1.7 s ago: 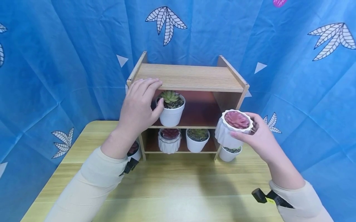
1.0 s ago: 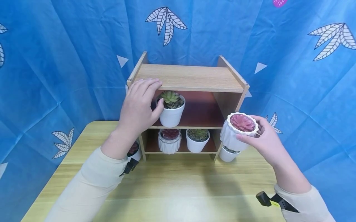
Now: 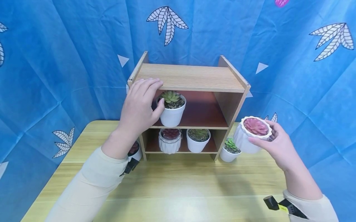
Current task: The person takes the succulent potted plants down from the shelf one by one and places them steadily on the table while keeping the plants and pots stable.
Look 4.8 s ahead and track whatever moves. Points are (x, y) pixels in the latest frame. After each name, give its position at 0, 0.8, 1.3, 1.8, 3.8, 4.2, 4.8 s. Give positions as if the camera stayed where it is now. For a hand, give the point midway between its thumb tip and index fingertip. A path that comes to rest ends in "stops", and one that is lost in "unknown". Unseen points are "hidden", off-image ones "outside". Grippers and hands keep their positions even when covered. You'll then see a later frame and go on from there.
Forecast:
red succulent in ribbed white pot: (252, 134) (259, 135) (260, 137) (261, 139) (255, 146) (253, 148) (253, 151)
right hand: (255, 129) (261, 131) (264, 133) (264, 134) (253, 143) (251, 145) (252, 148)

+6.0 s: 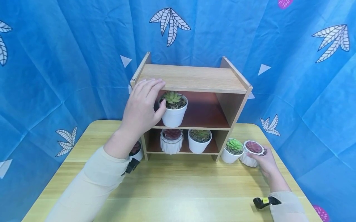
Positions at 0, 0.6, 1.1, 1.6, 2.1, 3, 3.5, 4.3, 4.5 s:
right hand: (250, 150) (252, 151) (251, 152) (256, 152) (259, 151) (259, 148) (261, 143) (260, 131) (259, 124)

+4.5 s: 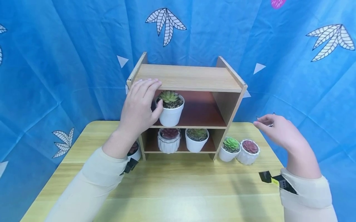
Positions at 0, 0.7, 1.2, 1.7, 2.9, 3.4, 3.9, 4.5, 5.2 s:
right hand: (253, 122) (251, 104) (249, 89) (244, 80) (218, 85) (213, 89) stops

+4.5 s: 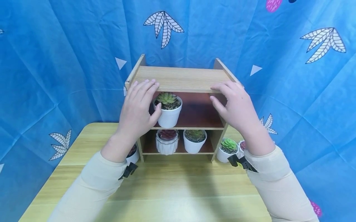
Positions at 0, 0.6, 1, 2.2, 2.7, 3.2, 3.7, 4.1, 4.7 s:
left hand: (157, 93) (153, 98) (150, 103) (158, 105) (162, 105) stops

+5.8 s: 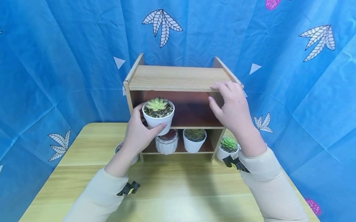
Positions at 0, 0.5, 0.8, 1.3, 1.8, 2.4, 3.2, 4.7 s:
pale green succulent in smooth white pot: (159, 116) (154, 119) (151, 123) (144, 128) (138, 131) (126, 134) (104, 137) (98, 142)
left hand: (153, 113) (149, 117) (145, 120) (138, 125) (132, 129) (121, 133) (98, 137) (92, 143)

